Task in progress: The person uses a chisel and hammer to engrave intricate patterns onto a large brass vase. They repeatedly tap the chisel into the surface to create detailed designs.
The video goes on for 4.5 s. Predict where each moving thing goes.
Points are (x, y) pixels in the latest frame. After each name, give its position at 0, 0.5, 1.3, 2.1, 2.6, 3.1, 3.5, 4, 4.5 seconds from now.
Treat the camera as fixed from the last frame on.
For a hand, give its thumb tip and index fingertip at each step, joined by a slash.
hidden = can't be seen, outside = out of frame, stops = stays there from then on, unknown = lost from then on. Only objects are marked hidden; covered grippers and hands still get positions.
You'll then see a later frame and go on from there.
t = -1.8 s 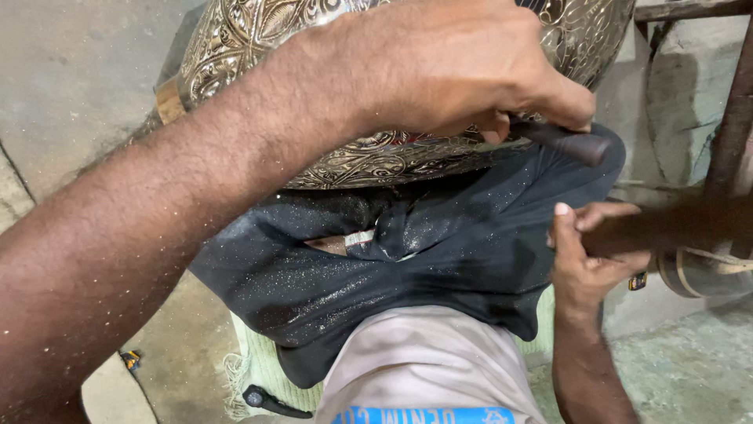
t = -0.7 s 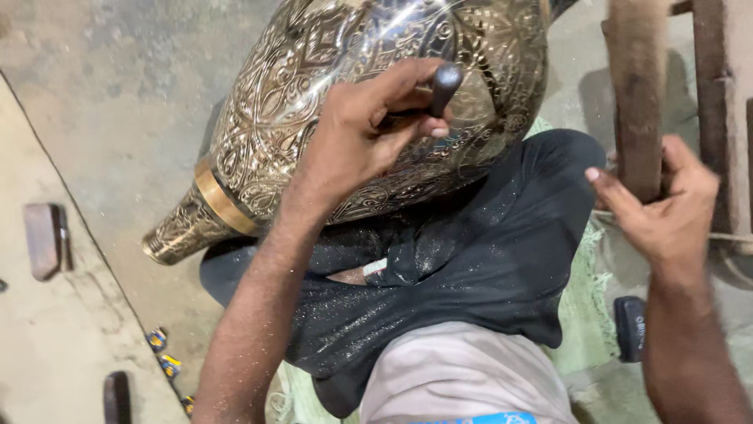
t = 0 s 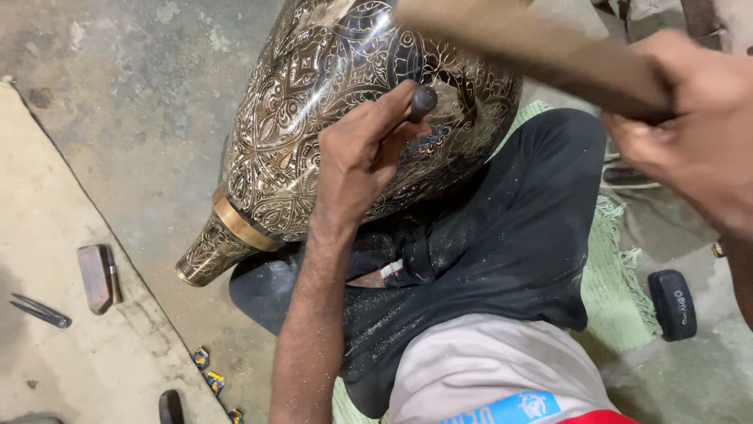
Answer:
steel engraving chisel: (420, 106) (418, 110) (433, 111) (434, 123) (421, 120) (432, 123) (425, 129) (423, 127) (421, 124)
wooden mallet stick: (535, 53) (503, 83) (664, 77) (533, 111) (538, 109) (520, 119) (561, 120) (505, 123) (539, 125)
left hand: (416, 124)/(416, 86) (414, 123)/(418, 92) (410, 128)/(427, 99) (419, 136)/(429, 110) (426, 138)/(430, 104) (423, 140)/(428, 104) (419, 141)/(426, 112) (419, 140)/(424, 121) (414, 144)/(415, 111)
right hand: (596, 112)/(611, 79) (605, 114)/(607, 82) (594, 106)/(611, 94) (586, 176)/(603, 160) (587, 169)/(605, 145) (589, 180)/(598, 149) (584, 158)/(600, 139) (581, 172)/(594, 167) (581, 178)/(589, 144)

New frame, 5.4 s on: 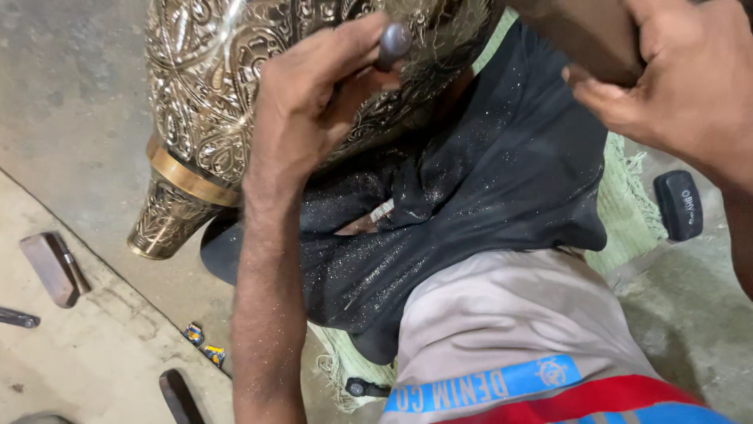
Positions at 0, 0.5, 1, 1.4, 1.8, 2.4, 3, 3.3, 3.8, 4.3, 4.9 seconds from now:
steel engraving chisel: (392, 47) (420, 49) (416, 48) (414, 48) (416, 54) (457, 58) (462, 55) (464, 46) (458, 45) (453, 44) (481, 49)
wooden mallet stick: (582, 33) (608, 78) (497, 64) (634, 79) (646, 87) (544, 87) (587, 100) (563, 88) (514, 79) (573, 94) (605, 104)
left hand: (390, 75)/(391, 31) (375, 66)/(412, 23) (377, 69)/(404, 46) (374, 65)/(406, 30) (385, 74)/(404, 46) (410, 64)/(450, 36) (408, 59)/(461, 32) (438, 61)/(449, 37) (431, 60)/(473, 36) (441, 57)/(463, 40) (435, 58)/(474, 33)
right hand: (577, 81)/(587, 29) (555, 106)/(580, 90) (561, 113)/(581, 93) (568, 102)/(590, 95) (566, 106)/(585, 95) (534, 134)/(573, 89) (552, 131)/(575, 128) (552, 128)/(572, 113) (558, 124)/(575, 121) (562, 113)/(576, 109) (572, 115)/(588, 118)

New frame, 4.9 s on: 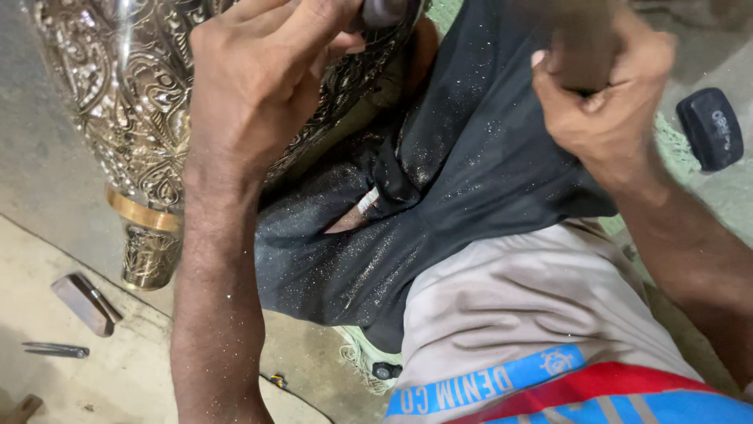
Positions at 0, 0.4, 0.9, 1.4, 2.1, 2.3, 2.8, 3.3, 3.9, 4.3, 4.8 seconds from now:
steel engraving chisel: (380, 12) (383, 13) (369, 24) (353, 19) (346, 19) (352, 22) outside (136, 40) (185, 45) (185, 51) (194, 48)
wooden mallet stick: (579, 41) (530, 29) (543, 23) outside (574, 1) outside outside outside outside outside outside
left hand: (335, 33)/outside (342, 42)/outside (329, 39)/(350, 1) (325, 43)/outside (323, 45)/outside (319, 49)/outside (234, 10)/outside (185, 65)/(138, 20) (202, 66)/(162, 16) (209, 66)/(192, 44) (226, 67)/(192, 30)
right hand: (540, 62)/(561, 61) (554, 77)/(554, 40) (547, 67)/(561, 30) (537, 57)/(566, 25) (541, 41)/(553, 15) (528, 39)/(554, 36) (562, 33)/(589, 19) (522, 86)/(539, 58) (498, 4)/outside (410, 3)/outside outside

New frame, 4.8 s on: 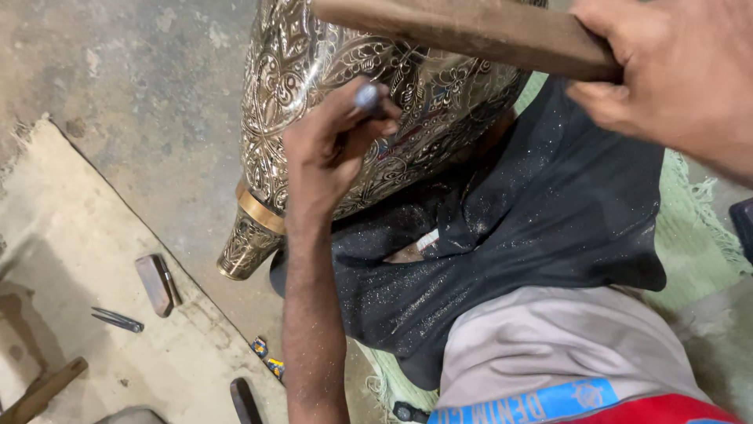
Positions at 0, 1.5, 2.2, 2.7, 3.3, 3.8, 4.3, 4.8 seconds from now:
steel engraving chisel: (368, 100) (432, 126) (436, 126) (441, 120) (444, 130) (277, 223) (265, 330) (242, 149)
wooden mallet stick: (471, 31) (530, 94) (559, 125) (565, 113) (546, 124) (703, 143) (684, 27) (544, 14)
left hand: (381, 115)/(375, 90) (410, 134)/(423, 109) (408, 138)/(418, 114) (415, 136)/(425, 110) (407, 135)/(428, 112) (315, 212)/(283, 201) (287, 324)/(271, 318) (265, 170)/(237, 128)
right hand: (572, 83)/(574, 40) (564, 148)/(572, 112) (557, 159)/(571, 146) (569, 153)/(583, 147) (569, 156)/(577, 139) (624, 139)/(646, 136) (598, 109)/(621, 103) (568, 122)/(573, 97)

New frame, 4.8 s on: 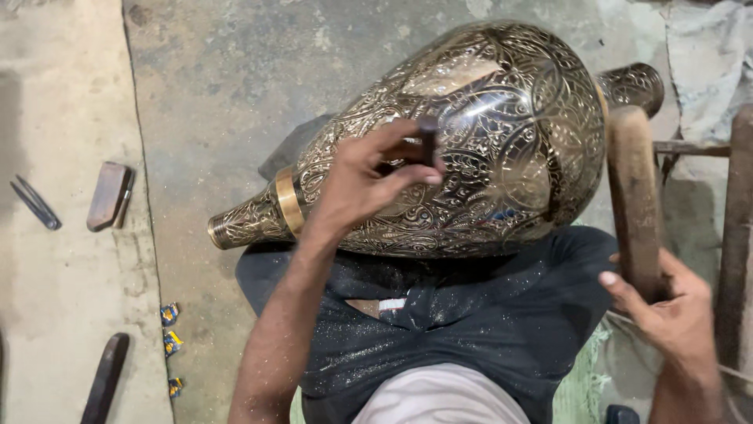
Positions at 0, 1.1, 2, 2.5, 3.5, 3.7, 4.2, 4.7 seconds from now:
steel engraving chisel: (427, 144) (469, 143) (476, 147) (468, 156) (468, 177) (465, 178) (476, 168) (487, 158)
wooden mallet stick: (635, 200) (595, 135) (564, 134) (552, 137) (560, 152) (606, 134) (516, 177) (592, 152)
left hand: (435, 170)/(433, 128) (453, 162)/(470, 130) (466, 163)/(484, 130) (461, 161)/(473, 138) (468, 182)/(487, 163) (463, 188)/(484, 168) (426, 204)/(434, 185) (499, 172)/(507, 147)
right hand: (610, 276)/(620, 262) (621, 175)/(623, 148) (643, 187)/(635, 151) (650, 172)/(655, 133) (645, 200)/(655, 169) (634, 210)/(648, 170) (642, 217)/(643, 177) (665, 201)/(677, 163)

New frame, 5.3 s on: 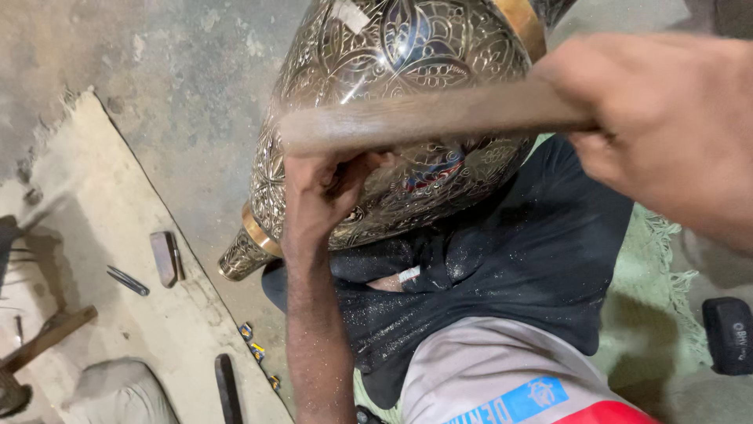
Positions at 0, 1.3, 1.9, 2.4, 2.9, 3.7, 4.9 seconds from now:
steel engraving chisel: hidden hidden (286, 119) (371, 128) (374, 130) (359, 136) (334, 128)
wooden mallet stick: (435, 118) (417, 170) (683, 132) (568, 36) (657, 36) (481, 56) (454, 52)
left hand: (381, 149)/(382, 127) (381, 176)/(384, 164) (319, 143)/(293, 112) (373, 155)/(365, 113) (364, 157)/(360, 115) (363, 162)/(349, 120) (339, 151)/(325, 113)
right hand: (560, 120)/(553, 76) (565, 129)/(554, 101) (600, 160)/(619, 162) (593, 129)/(612, 89) (589, 93)/(598, 65) (577, 78)/(569, 53) (558, 56)/(540, 36)

